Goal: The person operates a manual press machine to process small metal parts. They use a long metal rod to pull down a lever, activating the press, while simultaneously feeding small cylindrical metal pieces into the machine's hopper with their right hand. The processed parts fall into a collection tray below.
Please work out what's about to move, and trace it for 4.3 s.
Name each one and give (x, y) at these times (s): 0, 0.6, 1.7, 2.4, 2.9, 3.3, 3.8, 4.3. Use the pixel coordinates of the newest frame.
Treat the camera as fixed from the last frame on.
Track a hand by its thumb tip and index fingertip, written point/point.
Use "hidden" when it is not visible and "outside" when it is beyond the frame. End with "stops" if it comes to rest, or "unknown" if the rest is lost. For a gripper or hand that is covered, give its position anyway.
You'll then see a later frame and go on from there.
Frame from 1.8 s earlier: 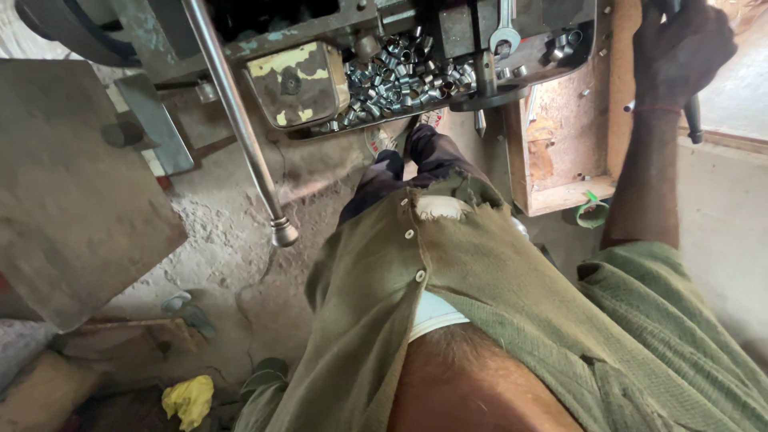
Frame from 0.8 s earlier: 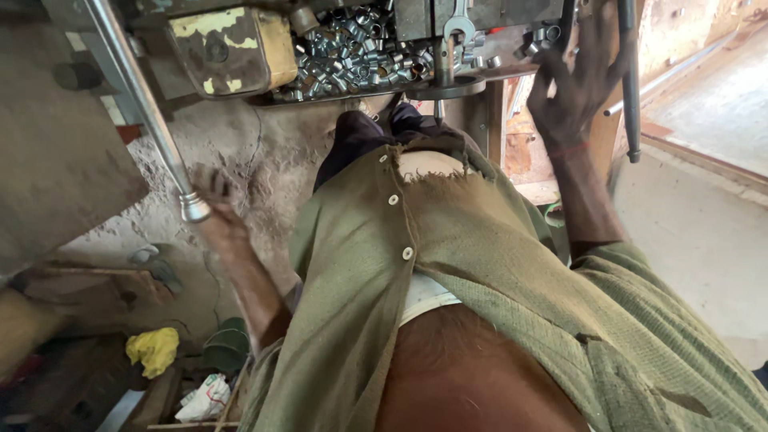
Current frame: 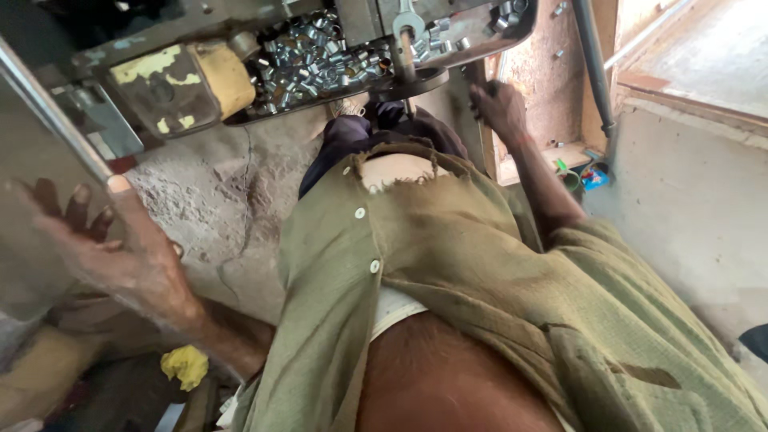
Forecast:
long silver lever with knob: (50, 114) (58, 107) (63, 153) (93, 183) (90, 185) (91, 184) (88, 177) (90, 173)
short steel tube: hidden hidden (359, 101) (368, 17) hidden hidden hidden hidden
left hand: (123, 199)/(20, 209) (132, 170)/(99, 148) (137, 174)/(61, 148) (155, 205)/(82, 181) (153, 198)/(82, 180) stops
right hand: (475, 89)/(476, 98) (434, 7)/outside (372, 135)/(376, 129) (354, 23)/(359, 31) (351, 38)/(353, 9) (341, 13)/outside (360, 27)/(354, 0) (353, 34)/(359, 3)

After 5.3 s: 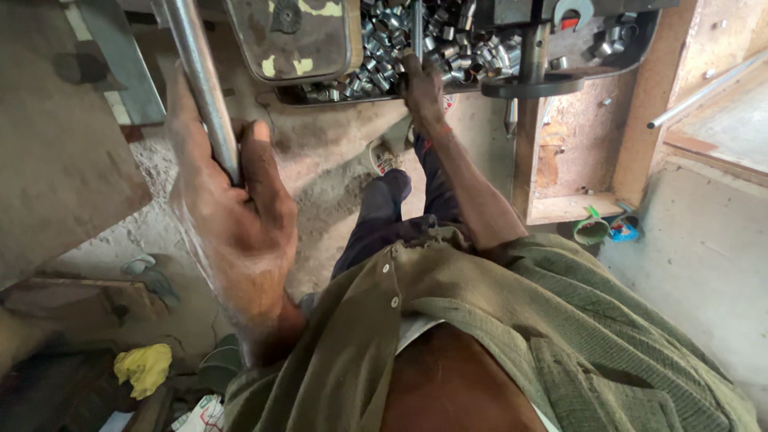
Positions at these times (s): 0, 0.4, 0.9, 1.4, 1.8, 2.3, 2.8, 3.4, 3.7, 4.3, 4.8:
long silver lever with knob: (203, 78) (221, 72) (235, 39) stops
short steel tube: (418, 34) (430, 76) (452, 125) (469, 193) (468, 202) (467, 206) (486, 209) (545, 163) (583, 79) hidden hidden
small steel ring: hidden hidden (423, 72) (418, 185) (413, 199) (416, 201) (407, 201) hidden hidden hidden hidden
left hand: (249, 131)/(183, 84) (256, 115)/(190, 65) (397, 195)/(341, 165) (428, 207)/(426, 176) (423, 209)/(418, 188) (419, 214)/(424, 196) (410, 213)/(410, 196) (382, 134)/(384, 136) (440, 59)/(432, 48) (405, 44)/outside (427, 37)/outside
right hand: (414, 55)/(408, 66) (443, 92)/(417, 102) (476, 143)/(441, 157) (493, 212)/(488, 194) (493, 218)/(486, 197) (493, 221)/(485, 201) (514, 222)/(511, 206) (539, 168)/(532, 178) (570, 90)/(562, 95) (583, 19)/(595, 10) (500, 99)/(485, 81)

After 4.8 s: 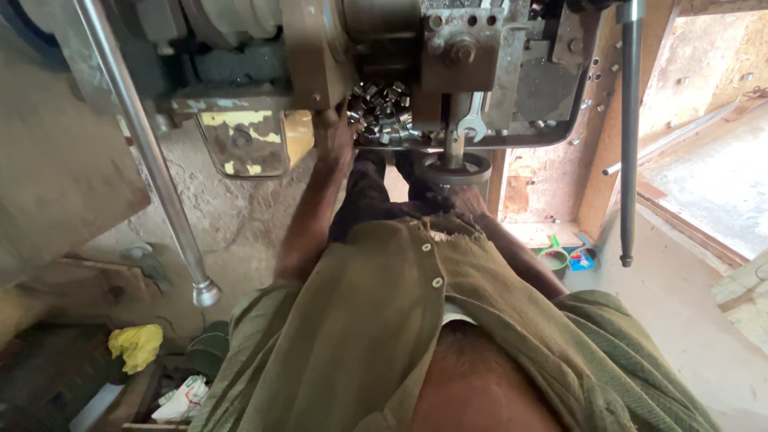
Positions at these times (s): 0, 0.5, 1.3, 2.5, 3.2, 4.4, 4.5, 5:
long silver lever with knob: (144, 146) (144, 146) (144, 146) (144, 146) (146, 160) (22, 105) (18, 106) outside
black handwheel: (454, 167) (454, 167) (454, 167) (454, 167) (447, 168) (414, 172) (413, 173) (420, 176)
left hand: (365, 123)/(345, 83) (314, 59)/(319, 54) (295, 150)/(291, 152) (168, 271)/(147, 245) (73, 271)/(77, 236) outside outside outside
right hand: (433, 181)/(418, 165) (355, 161)/(341, 148) (372, 149)/(374, 128) (492, 176)/(500, 181) (422, 173)/(421, 165) (384, 172)/(386, 172) (381, 173)/(385, 173) (377, 171)/(387, 175)

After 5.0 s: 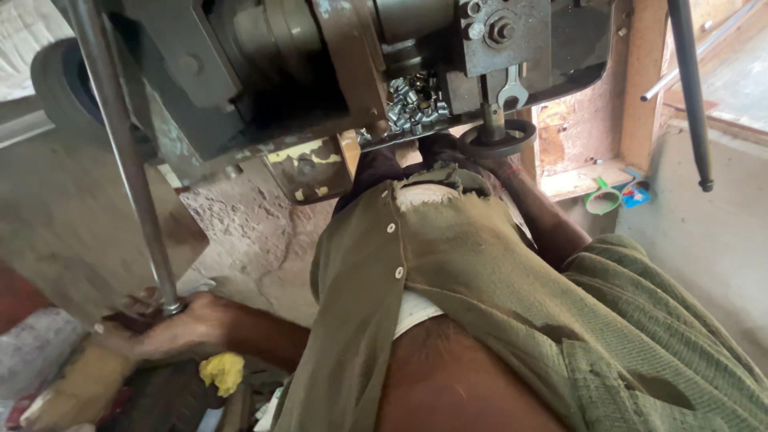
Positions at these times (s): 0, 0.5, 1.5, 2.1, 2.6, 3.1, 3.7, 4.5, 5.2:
long silver lever with knob: (124, 150) (118, 147) (105, 156) (103, 159) (104, 155) (97, 147) (91, 144) (92, 150) (122, 154)
left hand: (134, 324)/(87, 336) (118, 314)/(92, 330) (86, 339)/(78, 325) (90, 339)/(76, 325) (92, 335)/(76, 327) (86, 331)/(85, 318) (89, 330)/(81, 320) (78, 337)/(76, 313) (117, 329)/(108, 310)
right hand: (451, 145)/(461, 146) (442, 157)/(441, 159) (507, 143)/(501, 139) (517, 138)/(489, 155) (553, 132)/(518, 161) (561, 124)/(526, 158) (560, 121)/(514, 144) (492, 141)/(485, 144) (456, 156)/(455, 146)

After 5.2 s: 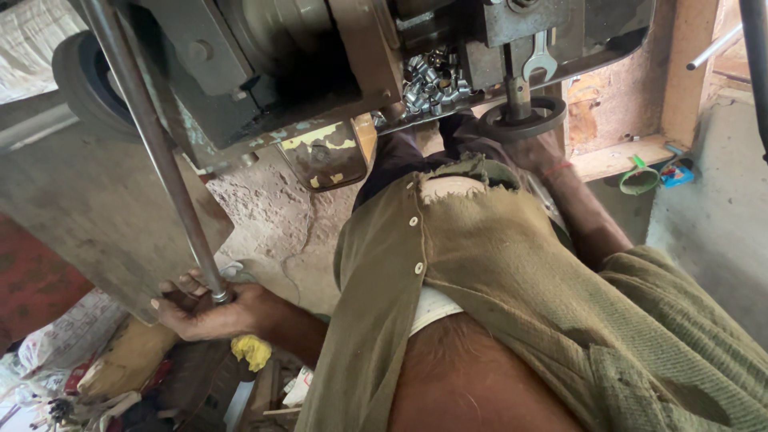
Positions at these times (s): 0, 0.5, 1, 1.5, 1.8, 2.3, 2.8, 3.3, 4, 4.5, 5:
long silver lever with knob: (156, 146) (138, 150) (135, 151) (135, 152) (134, 151) (139, 152) (134, 139) (137, 144) (132, 155) stops
left hand: (162, 316)/(152, 297) (127, 326)/(126, 306) (131, 326)/(120, 314) (130, 324)/(126, 306) (130, 324)/(128, 306) (129, 322)/(127, 298) (127, 319)/(120, 298) (141, 308)/(140, 290) (125, 324)/(114, 306) (128, 324)/(117, 309) (129, 319)/(121, 305)
right hand: (488, 138)/(488, 128) (533, 134)/(523, 127) (591, 113)/(546, 136) (598, 104)/(558, 140) (597, 100)/(546, 125) (581, 108)/(540, 121) (533, 139)/(525, 147) (519, 124)/(516, 119) (505, 144)/(503, 137) (599, 100)/(554, 132) (594, 93)/(537, 108)

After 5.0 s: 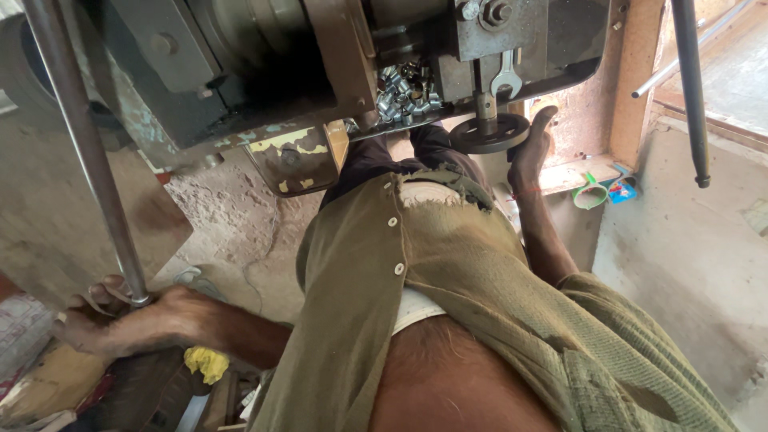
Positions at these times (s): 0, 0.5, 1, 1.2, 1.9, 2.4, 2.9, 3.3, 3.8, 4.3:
long silver lever with knob: (88, 146) (81, 146) (90, 145) (98, 146) (88, 148) (85, 151) (82, 148) (82, 140) (86, 139) (80, 131)
left hand: (70, 323)/(60, 308) (72, 328)/(48, 317) (99, 323)/(50, 316) (83, 322)/(75, 304) (64, 331)/(59, 312) (72, 322)/(50, 318) (67, 325)/(59, 311) (60, 323)/(50, 311) (87, 320)/(58, 305) (82, 310)/(76, 291)
right hand: (553, 110)/(502, 121) (454, 145)/(451, 139) (465, 138)/(462, 143) (475, 134)/(470, 129) (500, 141)/(485, 141) (555, 115)/(506, 127) (554, 115)/(503, 125) (467, 143)/(464, 142) (487, 141)/(482, 145) (465, 133)/(460, 132)

